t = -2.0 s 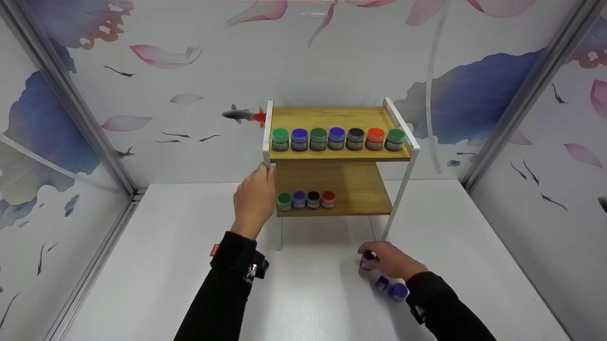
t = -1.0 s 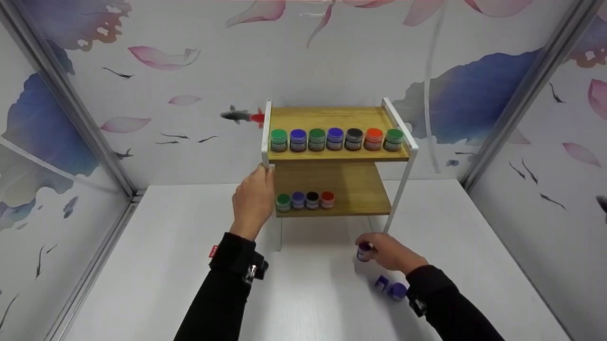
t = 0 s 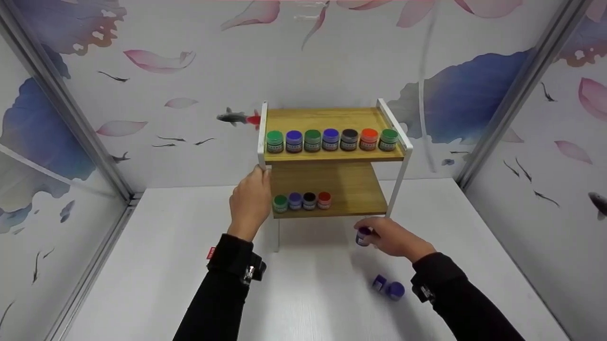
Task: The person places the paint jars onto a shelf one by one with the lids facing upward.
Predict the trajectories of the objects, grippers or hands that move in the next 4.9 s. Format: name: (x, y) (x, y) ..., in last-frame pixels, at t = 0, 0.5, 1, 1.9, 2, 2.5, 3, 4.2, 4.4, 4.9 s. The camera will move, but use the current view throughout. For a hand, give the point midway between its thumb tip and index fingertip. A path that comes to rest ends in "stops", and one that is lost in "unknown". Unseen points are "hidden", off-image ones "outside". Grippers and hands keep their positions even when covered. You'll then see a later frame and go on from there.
small dark purple paint jar: (363, 237) (362, 227) (357, 208) (342, 200) stops
right hand: (363, 236) (362, 226) (357, 208) (342, 196) (342, 197) (341, 196) (340, 195) (370, 214) (374, 229) (378, 267)

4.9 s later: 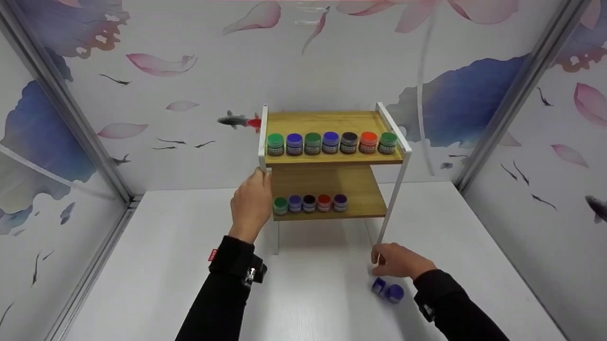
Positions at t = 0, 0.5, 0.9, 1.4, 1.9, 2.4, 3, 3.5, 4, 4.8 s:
small violet paint jar: (378, 286) (378, 286) (379, 285) (377, 283) (374, 278) (372, 276) (373, 276) (373, 272) (372, 258) (368, 228)
right hand: (377, 269) (378, 283) (380, 288) (379, 285) (375, 280) (373, 276) (373, 274) (372, 270) (371, 258) (369, 230)

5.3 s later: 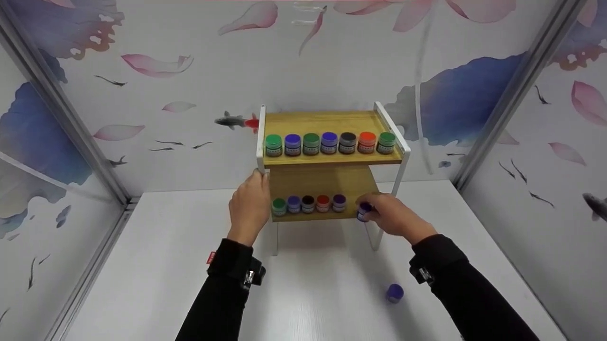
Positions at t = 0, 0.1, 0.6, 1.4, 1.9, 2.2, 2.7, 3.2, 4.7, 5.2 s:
small violet paint jar: (364, 212) (364, 210) (357, 203) stops
right hand: (365, 212) (365, 209) (358, 202) (355, 200) (355, 198) (356, 198) (369, 205) (386, 252) (392, 297) (395, 284)

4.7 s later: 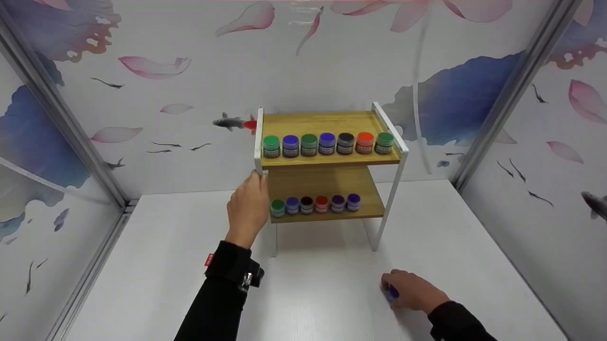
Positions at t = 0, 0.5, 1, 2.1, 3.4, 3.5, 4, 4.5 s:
small blue-violet paint jar: (392, 291) (392, 283) (392, 279) (390, 280) (390, 272) (389, 270) (386, 256) (381, 232)
right hand: (392, 298) (394, 285) (393, 281) (393, 280) (389, 271) (388, 268) (386, 255) (383, 232)

